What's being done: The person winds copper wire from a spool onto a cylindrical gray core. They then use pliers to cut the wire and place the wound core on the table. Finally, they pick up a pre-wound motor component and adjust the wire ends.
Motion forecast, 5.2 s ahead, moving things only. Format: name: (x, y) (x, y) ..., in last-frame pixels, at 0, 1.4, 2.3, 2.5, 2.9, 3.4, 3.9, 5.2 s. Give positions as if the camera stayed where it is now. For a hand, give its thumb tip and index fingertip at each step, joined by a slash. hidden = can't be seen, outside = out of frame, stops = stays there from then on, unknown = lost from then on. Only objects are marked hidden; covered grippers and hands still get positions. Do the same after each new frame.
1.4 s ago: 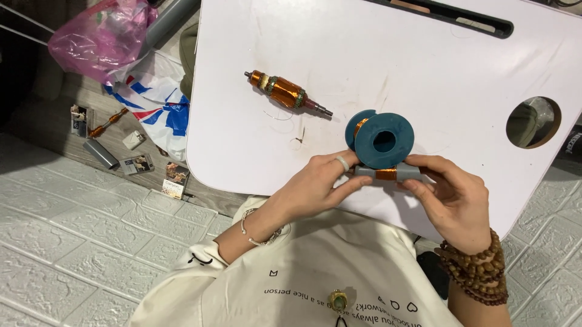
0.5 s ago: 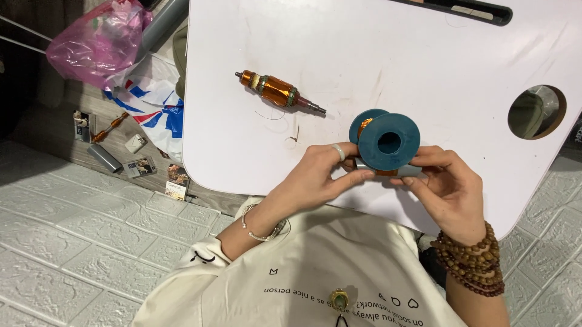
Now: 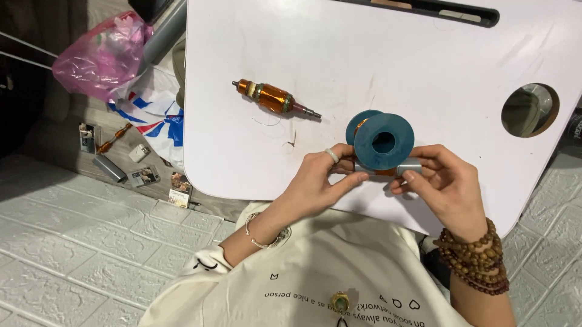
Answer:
teal spool of copper wire: (381, 141) (400, 153) (395, 146) (396, 150) (395, 149) (390, 149) (388, 147) (395, 150)
gray cylindrical core with copper winding: (387, 169) (389, 179) stops
left hand: (364, 179)/(363, 158) (370, 176)/(375, 162) (369, 187)/(375, 171) (368, 177)/(365, 153) (367, 183)/(376, 161) (371, 184)/(372, 167) (371, 188)/(370, 170) (374, 185)/(370, 158)
right hand: (407, 175)/(407, 154) (394, 193)/(396, 158) (400, 179)/(388, 172) (392, 185)/(388, 170) (401, 187)/(401, 168) (409, 183)/(411, 159) (408, 186)/(409, 158) (408, 188)/(410, 166)

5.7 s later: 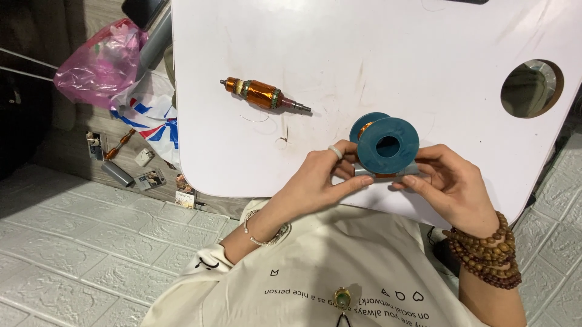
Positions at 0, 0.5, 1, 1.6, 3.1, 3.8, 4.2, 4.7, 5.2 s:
teal spool of copper wire: (386, 144) (383, 142) (380, 141) (378, 143) (374, 136) (383, 137) (397, 131) (379, 127) (387, 119)
gray cylindrical core with copper winding: (387, 174) (385, 171) (377, 170) (380, 172) (376, 164) (380, 166) (391, 163) (393, 154) (395, 144)
left hand: (369, 182)/(362, 156) (362, 174)/(358, 153) (359, 172)/(357, 153) (361, 182)/(355, 163) (363, 173)/(356, 155) (364, 182)/(363, 174) (368, 177)/(372, 168) (363, 169)/(361, 150) (367, 155)/(368, 139)
right hand: (407, 184)/(407, 159) (409, 178)/(407, 152) (400, 179)/(399, 153) (403, 179)/(404, 151) (393, 172)/(391, 145) (409, 164)/(409, 138) (402, 168)/(397, 139) (395, 171)/(397, 149) (416, 165)/(423, 143)

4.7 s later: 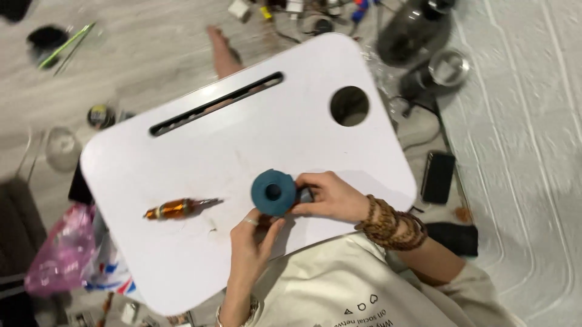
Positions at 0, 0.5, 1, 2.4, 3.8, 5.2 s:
teal spool of copper wire: (274, 192) (274, 185) (276, 176) (285, 192) (294, 182) (293, 185)
gray cylindrical core with copper winding: (297, 202) (290, 196) (294, 178) (298, 209) (303, 204) (277, 207)
left hand: (282, 224)/(275, 211) (283, 212)/(278, 201) (282, 197)/(276, 194) (283, 218)/(278, 208) (294, 213)/(281, 196) (281, 213)/(275, 194)
right hand: (299, 213)/(293, 198) (305, 203)/(299, 188) (307, 202)/(306, 197) (310, 207)/(304, 190) (316, 198)/(309, 190) (302, 205)/(300, 182)

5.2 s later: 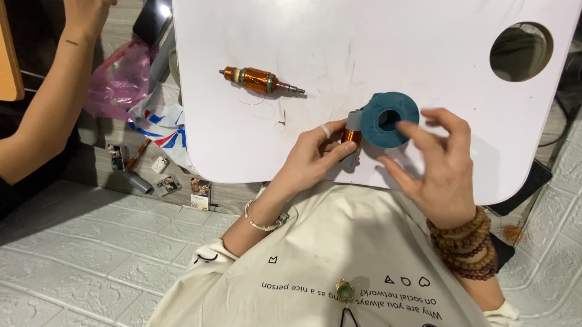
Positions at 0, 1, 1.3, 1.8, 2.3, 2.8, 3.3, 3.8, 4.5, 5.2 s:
teal spool of copper wire: (388, 120) (364, 118) (369, 123) stops
gray cylindrical core with copper winding: (351, 138) (336, 155) (346, 149) (365, 151) (374, 147) (371, 144) (371, 147) (377, 150) (376, 155) (378, 155)
left hand: (355, 146)/(354, 122) (327, 143)/(345, 133) (329, 155)/(340, 142) (346, 152)/(351, 148) (352, 155)/(356, 149) (349, 148)/(353, 148) (343, 141)/(344, 162) (355, 165)/(358, 137) (355, 160)/(347, 139) (364, 171)/(353, 149)
right hand: (384, 148)/(402, 120) (355, 155)/(341, 129) (361, 157)/(377, 138) (385, 166)/(389, 129) (381, 173)/(397, 116) (382, 161)/(397, 115) (386, 161)/(392, 135) (403, 151)/(398, 155) (403, 144)/(391, 172) (407, 144)/(405, 138)

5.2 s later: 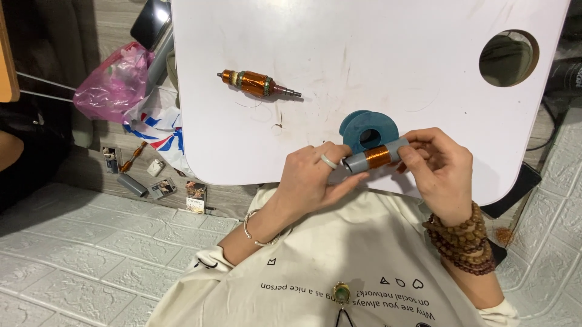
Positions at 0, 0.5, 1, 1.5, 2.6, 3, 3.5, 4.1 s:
gray cylindrical core with copper winding: (376, 156) (375, 156) (355, 157) (335, 116) (329, 130) (324, 126) stops
red-handled pliers: hidden hidden hidden hidden hidden outside (400, 189) (388, 163)
left hand: (362, 173)/(351, 151) (381, 163)/(380, 136) (370, 164)/(366, 143) (345, 132)/(335, 106) (339, 142)/(339, 116) (334, 139)/(330, 113) (336, 139)/(335, 113) (333, 137)/(327, 112)
right hand: (405, 146)/(403, 139) (394, 150)/(400, 139) (396, 130)/(395, 122) (542, 161)/(519, 159) (529, 110)/(536, 119) outside (407, 220)/(397, 217) (391, 189)/(393, 206)

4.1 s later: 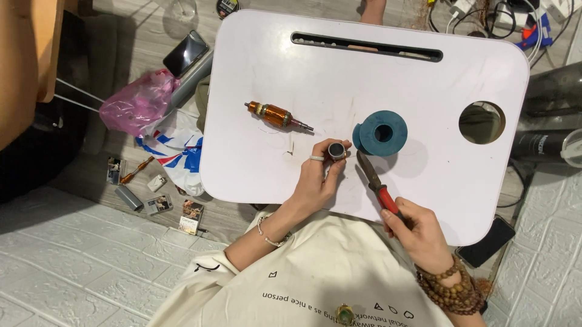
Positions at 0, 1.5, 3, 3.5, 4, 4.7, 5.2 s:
teal spool of copper wire: (381, 134) (382, 137) (46, 81) hidden hidden hidden hidden
gray cylindrical core with copper winding: (336, 153) (320, 157) hidden (316, 144) (309, 160) (356, 169) (340, 177)
red-handled pliers: (382, 193) (420, 174) (420, 174) (420, 174) (420, 178) (445, 165) (531, 207)
left hand: (341, 163)/(339, 142) (333, 165)/(333, 156) unknown
right hand: (384, 214)/(385, 230) (378, 160)/(377, 108) (63, 88)/(16, 60) outside (375, 193)/(385, 155) (438, 180)/(477, 161) (536, 214)/(536, 212)

